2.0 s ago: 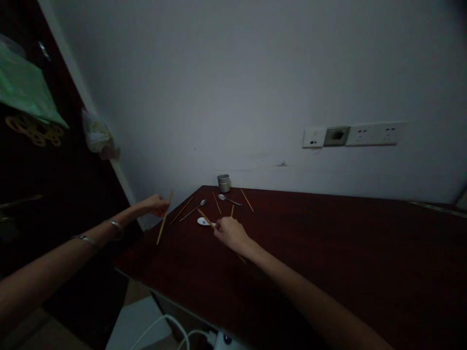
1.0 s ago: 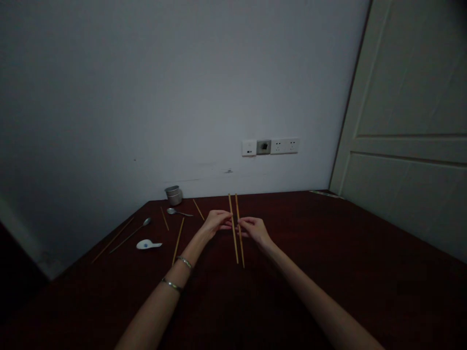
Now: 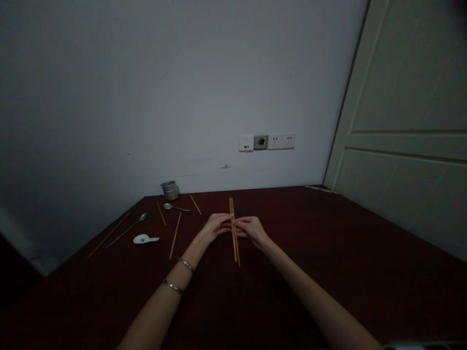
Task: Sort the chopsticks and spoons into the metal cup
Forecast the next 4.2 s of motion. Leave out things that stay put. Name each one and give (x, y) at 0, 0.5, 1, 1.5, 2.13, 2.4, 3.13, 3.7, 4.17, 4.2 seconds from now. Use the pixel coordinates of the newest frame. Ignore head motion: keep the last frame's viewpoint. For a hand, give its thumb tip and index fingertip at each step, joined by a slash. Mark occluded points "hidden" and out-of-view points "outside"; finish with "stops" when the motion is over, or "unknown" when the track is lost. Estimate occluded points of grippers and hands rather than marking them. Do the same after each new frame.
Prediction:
wooden chopstick: (233, 230) (233, 233) (232, 235) (231, 233) (232, 246) (231, 248) stops
wooden chopstick: (236, 232) (235, 235) (235, 237) (234, 236) (234, 247) (233, 249) (233, 252) stops
left hand: (234, 216)/(234, 217) (235, 219)/(234, 221) (233, 220)/(233, 221) (233, 220)/(231, 221) (233, 228)/(229, 233) (231, 230)/(228, 232) (233, 230)/(230, 234) (182, 202)/(183, 206) unknown
right hand: (232, 222)/(234, 223) (231, 225)/(233, 227) (230, 226)/(233, 228) (228, 227)/(233, 226) (230, 242)/(234, 234) (231, 243)/(232, 236) (232, 244)/(232, 246) (206, 220)/(206, 223) (178, 225)/(178, 224) (178, 226)/(178, 224)

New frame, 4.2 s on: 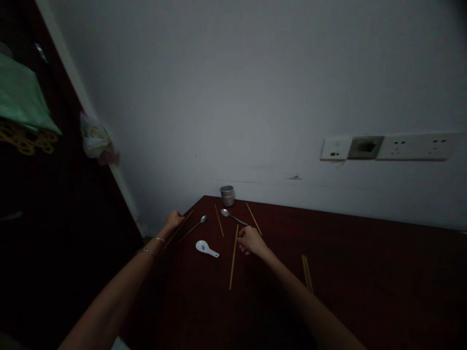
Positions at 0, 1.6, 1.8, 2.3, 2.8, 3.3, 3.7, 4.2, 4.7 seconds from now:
wooden chopstick: (178, 228) (201, 211) (231, 210) (316, 258) (324, 266) (322, 267) (319, 268) (316, 264) (318, 269)
wooden chopstick: (233, 257) (262, 246) (282, 244) (327, 260) (329, 264) (326, 264) (324, 267) (322, 263) (322, 268)
left hand: (185, 220)/(182, 220) (206, 200)/(204, 203) (235, 198)/(233, 201) (329, 244)/(325, 245) (331, 248)/(328, 248) (335, 249)/(330, 248) (331, 250)/(329, 252) (324, 248)/(323, 249) (324, 255)/(325, 258)
right hand: (237, 241)/(238, 239) (259, 218)/(261, 226) (278, 215)/(280, 224) (324, 227)/(324, 236) (320, 229)/(324, 240) (318, 230)/(322, 240) (317, 233)/(323, 244) (323, 249)/(326, 257) (318, 264)/(328, 265)

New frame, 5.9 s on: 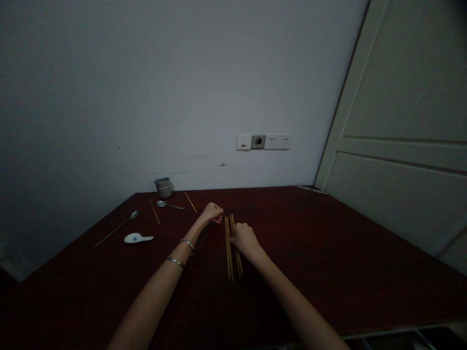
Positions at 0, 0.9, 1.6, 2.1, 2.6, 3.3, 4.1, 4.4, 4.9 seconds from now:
wooden chopstick: (155, 212) (155, 212) (155, 212) (153, 213) (157, 200) (223, 200) (229, 208) (229, 209) (235, 212)
wooden chopstick: (190, 202) (190, 202) (190, 202) (191, 201) (202, 192) (229, 198) (231, 206) (231, 208) (236, 211)
left hand: (224, 212)/(224, 214) (199, 194)/(199, 196) (153, 210)/(150, 211) (156, 210)/(154, 211) (161, 193)/(158, 196) (224, 192)/(223, 196) (231, 198)/(230, 201) (230, 200)/(230, 202) (235, 202)/(234, 205)
right hand: (236, 238)/(235, 234) (220, 205)/(221, 204) (192, 202)/(193, 202) (191, 203)/(190, 202) (203, 194)/(202, 195) (227, 196)/(227, 197) (230, 205)/(229, 206) (229, 205)/(230, 207) (232, 209)/(236, 209)

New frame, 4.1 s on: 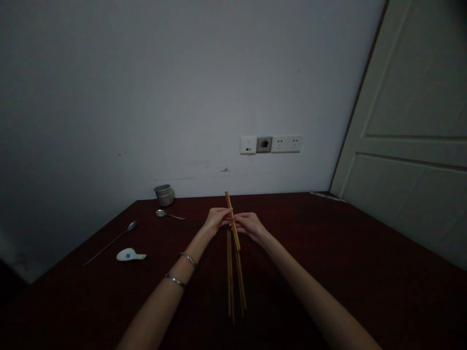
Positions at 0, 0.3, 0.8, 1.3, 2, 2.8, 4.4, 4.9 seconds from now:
wooden chopstick: (231, 222) (231, 223) (238, 228) (250, 249) (247, 268) stops
wooden chopstick: (233, 221) (234, 222) (240, 225) (253, 245) (250, 264) (249, 267) stops
long-handled metal spoon: (112, 243) (112, 243) (112, 243) (112, 243) (112, 243) (112, 243) (112, 243) (119, 227)
left hand: (233, 210)/(233, 212) (233, 211)/(232, 214) (239, 214)/(237, 218) (236, 211)/(236, 219) (227, 214)/(228, 219) (224, 216)/(227, 220) (122, 238)/(114, 236) unknown
right hand: (232, 218)/(232, 219) (231, 218)/(232, 220) (235, 223)/(239, 222) (247, 243)/(252, 237) (246, 262)/(248, 250) (245, 249)/(247, 242) (262, 236)/(261, 238) (262, 236)/(260, 238)

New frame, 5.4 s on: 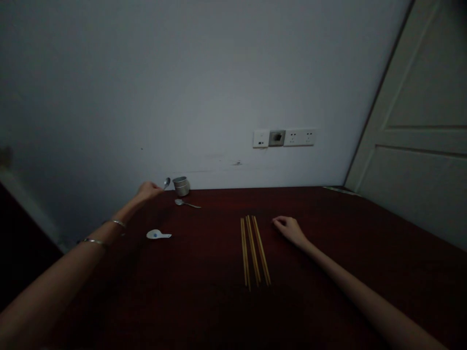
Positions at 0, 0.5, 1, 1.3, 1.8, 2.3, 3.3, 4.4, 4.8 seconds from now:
long-handled metal spoon: (155, 195) (240, 203) (252, 210) (255, 203) (259, 202) (262, 211) (262, 214) (271, 237) (269, 237)
left hand: (164, 192)/(162, 194) (243, 194)/(241, 196) (251, 195)/(249, 199) (251, 201)/(258, 194) (255, 204)/(257, 203) (265, 208)/(263, 208) (265, 209)/(263, 215) (249, 206)/(249, 210) (249, 206)/(249, 211)
right hand: (275, 220)/(272, 223) (246, 213)/(245, 209) (248, 214)/(248, 211) (256, 206)/(253, 206) (262, 200)/(261, 202) (259, 193)/(260, 197) (262, 218)/(265, 221) (274, 240)/(275, 234) (272, 239)/(273, 233)

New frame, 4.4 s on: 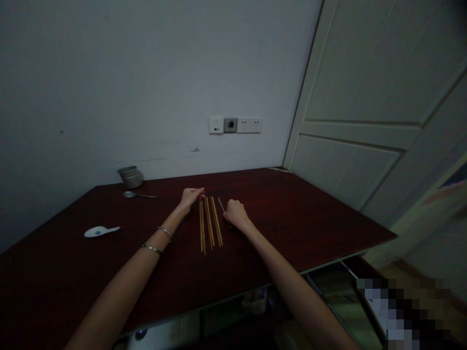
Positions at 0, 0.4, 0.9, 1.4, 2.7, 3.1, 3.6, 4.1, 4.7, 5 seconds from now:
short metal spoon: (139, 195) (139, 195) (139, 195) (139, 195) (139, 195) (146, 192) (148, 178) (196, 171) (209, 186) (211, 185)
left hand: (205, 188)/(205, 193) (205, 189)/(205, 193) (205, 190)/(206, 194) (205, 190)/(205, 195) (144, 195)/(148, 194) (143, 194)/(145, 199) (150, 185)/(151, 186) (200, 173)/(199, 174) (214, 186)/(212, 188) (215, 186)/(214, 188)
right hand: (227, 214)/(228, 209) (225, 214)/(226, 209) (223, 216)/(225, 210) (220, 215)/(224, 210) (235, 199)/(235, 199) (235, 199)/(235, 199) (235, 199)/(235, 198) (235, 200)/(235, 198) (232, 192)/(230, 191) (216, 191)/(215, 191)

